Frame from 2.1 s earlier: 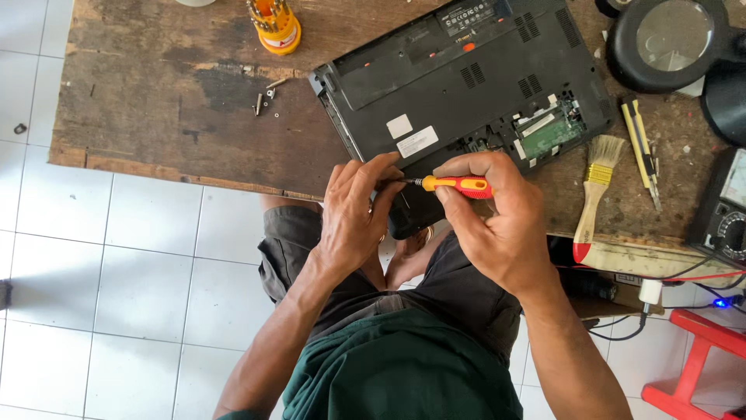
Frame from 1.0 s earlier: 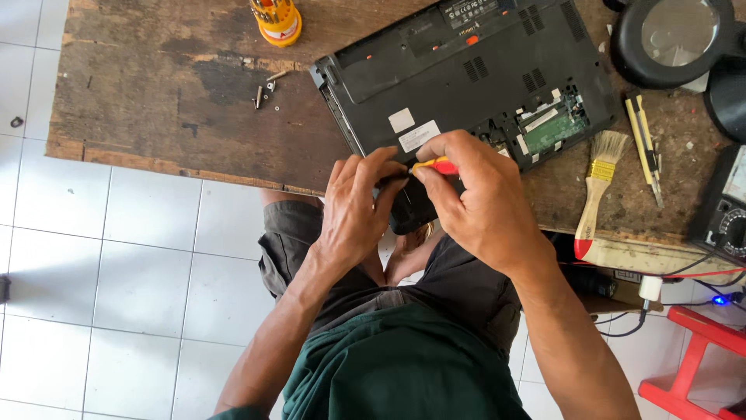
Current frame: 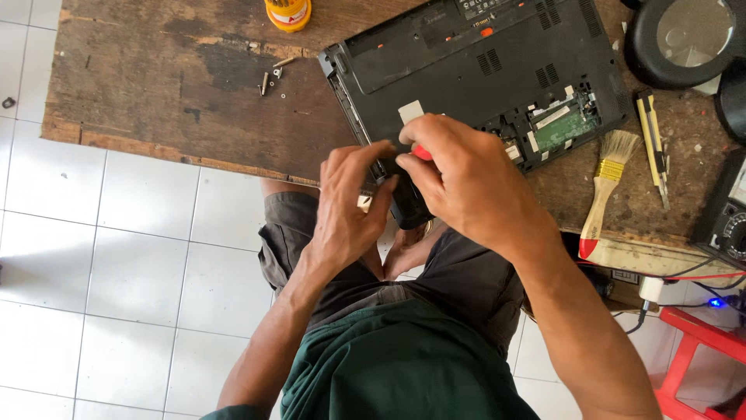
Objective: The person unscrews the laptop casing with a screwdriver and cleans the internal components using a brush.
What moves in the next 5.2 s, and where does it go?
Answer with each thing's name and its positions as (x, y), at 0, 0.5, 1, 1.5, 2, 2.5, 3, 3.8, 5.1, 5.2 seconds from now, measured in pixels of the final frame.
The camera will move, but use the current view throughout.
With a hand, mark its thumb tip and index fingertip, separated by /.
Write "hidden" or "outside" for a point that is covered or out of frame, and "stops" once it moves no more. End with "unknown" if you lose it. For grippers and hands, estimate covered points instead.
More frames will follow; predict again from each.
red and yellow screwdriver: (421, 152) (409, 155) (416, 154) (416, 155) (419, 161) (419, 166) (419, 170) (418, 166) (412, 160) (412, 160)
left hand: (391, 180)/(387, 146) (400, 167)/(406, 163) (398, 173)/(410, 139) (401, 168)/(407, 160) (395, 177)/(420, 156) (408, 172)/(413, 173) (410, 176)/(424, 164) (411, 177)/(420, 161) (406, 190)/(388, 143) (408, 190)/(389, 145)
right hand: (402, 161)/(408, 143) (398, 172)/(420, 153) (396, 158)/(433, 150) (377, 162)/(448, 168) (381, 180)/(442, 157) (434, 174)/(421, 172) (383, 166)/(446, 182) (409, 168)/(438, 172) (398, 159)/(403, 151) (400, 164)/(400, 149)

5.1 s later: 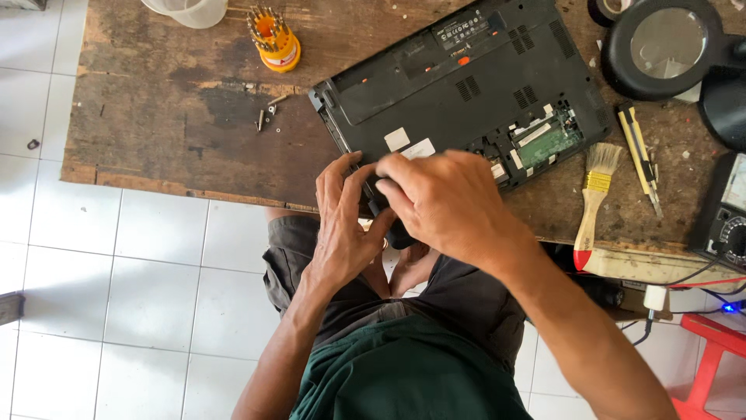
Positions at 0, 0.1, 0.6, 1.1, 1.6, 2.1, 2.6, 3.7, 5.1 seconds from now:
red and yellow screwdriver: (396, 185) (396, 185) (402, 179) (407, 186) (421, 180) (415, 178) (399, 193) (439, 174) (471, 187)
left hand: (397, 211)/(376, 168) (398, 211)/(377, 170) (396, 208)/(375, 169) (388, 205)/(374, 169) (398, 207)/(377, 172) (397, 207)/(377, 170) (395, 209)/(387, 181) (390, 192)/(388, 184) (392, 190)/(383, 190)
right hand: (382, 184)/(387, 176) (385, 189)/(384, 175) (408, 188)/(395, 171) (377, 211)/(392, 163) (384, 182)/(402, 168) (407, 183)/(404, 167) (399, 191)/(390, 185) (435, 176)/(433, 164) (464, 190)/(471, 165)

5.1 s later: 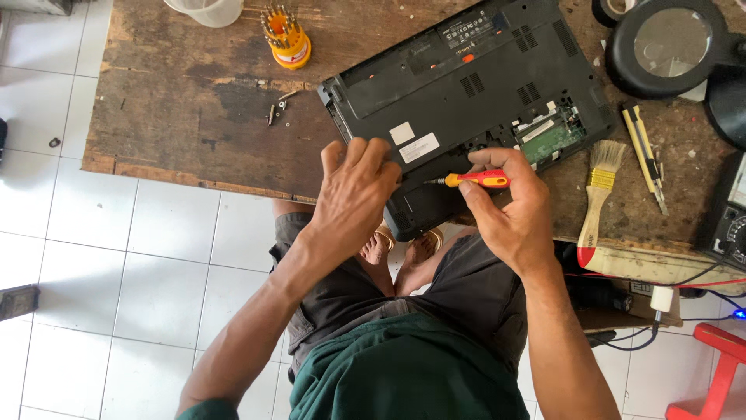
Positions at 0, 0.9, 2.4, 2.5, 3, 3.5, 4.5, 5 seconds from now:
red and yellow screwdriver: (472, 180) (475, 179) (486, 181) (490, 179) (494, 173) (494, 156) (480, 142) (472, 130)
left hand: (395, 184)/(387, 183) (395, 187)/(384, 185) (392, 183)/(378, 186) (391, 183)/(379, 187) (401, 168)/(397, 165) (427, 146)/(428, 143) (427, 144)/(430, 115) (434, 144)/(427, 96)
right hand: (465, 183)/(472, 159) (467, 180)/(480, 155) (478, 182)/(495, 156) (481, 182)/(500, 155) (490, 172)/(508, 150) (490, 161)/(500, 149) (474, 144)/(483, 125) (465, 131)/(470, 113)

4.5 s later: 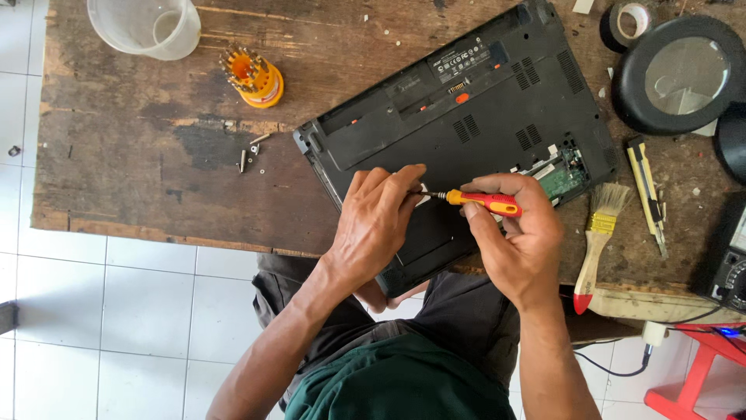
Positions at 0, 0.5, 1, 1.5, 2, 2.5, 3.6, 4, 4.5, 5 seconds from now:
red and yellow screwdriver: (476, 199) (468, 191) (473, 146) (462, 144) (464, 120) hidden (452, 127) (453, 130) (456, 128) hidden
left hand: (417, 192)/(421, 166) (425, 194)/(417, 151) (364, 178)/(300, 129) (366, 176)/(308, 125) (365, 180)/(310, 128) (448, 147)/(444, 141) (452, 144)/(464, 132) (448, 143)/(461, 129) (450, 142)/(461, 131) (444, 144)/(443, 151)
right hand: (470, 202)/(479, 181) (459, 192)/(466, 173) (467, 149)/(467, 129) (457, 147)/(446, 127) (435, 138)/(446, 113) (426, 118)/(459, 115) (455, 129)/(476, 129) (459, 147)/(456, 109) (454, 130)/(474, 126) (434, 123)/(485, 124)

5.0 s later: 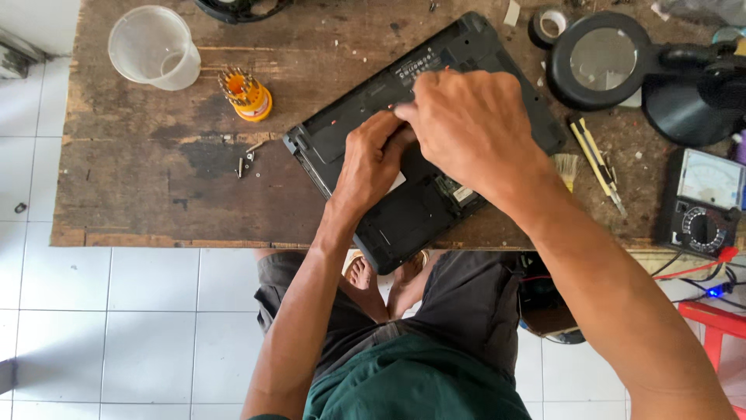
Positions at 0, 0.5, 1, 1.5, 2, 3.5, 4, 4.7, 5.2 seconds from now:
red and yellow screwdriver: hidden hidden hidden (415, 114) (417, 112) (416, 113) (426, 101) (544, 80) (565, 95)
left hand: (409, 129)/(409, 135) (417, 134)/(419, 134) (417, 129)/(416, 137) (407, 134)/(420, 120) (405, 126)/(418, 114) (404, 133)/(416, 137) (407, 130)/(418, 112) (337, 192)/(317, 174) (323, 168)/(302, 149)
right hand: (397, 110)/(438, 106) (400, 103)/(458, 127) (389, 117)/(448, 113) (396, 129)/(408, 81) (408, 124)/(411, 81) (405, 117)/(417, 107) (411, 108)/(424, 97) (520, 74)/(543, 109) (539, 83)/(549, 113)

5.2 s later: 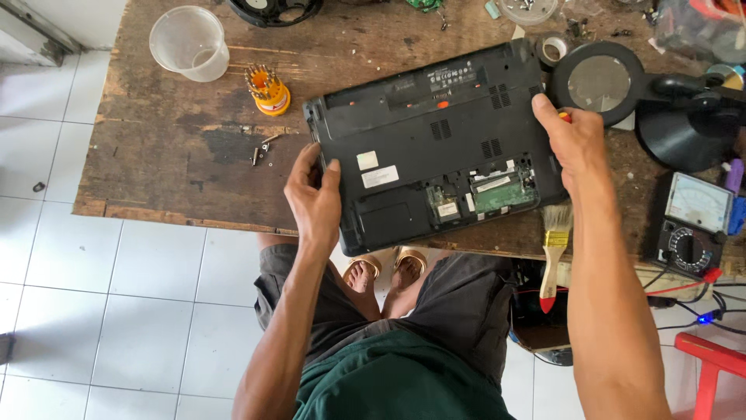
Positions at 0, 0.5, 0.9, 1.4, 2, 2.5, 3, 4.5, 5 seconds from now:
red and yellow screwdriver: (564, 115) (572, 114) (581, 196) (616, 196) (595, 159) (588, 168) (588, 176) (609, 172) (599, 175)
black laptop: (431, 146) (429, 128) (436, 112) (451, 118) (461, 115) (454, 112) (451, 113) (450, 102) (445, 101)
wooden paintbrush with red tip: (554, 253) (554, 253) (554, 253) (609, 173) (625, 213) stops
left hand: (332, 163)/(314, 145) (310, 101)/(292, 110) (318, 78)/(321, 83) (317, 84)/(322, 82) (322, 54)/(330, 56) (320, 50)/(326, 72) (325, 41)/(327, 70) (297, 35)/(309, 67) (291, 41)/(307, 68)
right hand: (541, 103)/(549, 132) (546, 97)/(553, 121) (538, 187)/(574, 169) (595, 174)/(618, 172) (579, 137)/(567, 132) (566, 165)/(570, 117) (565, 170)/(565, 129) (576, 163)/(593, 118) (568, 166)/(588, 124)

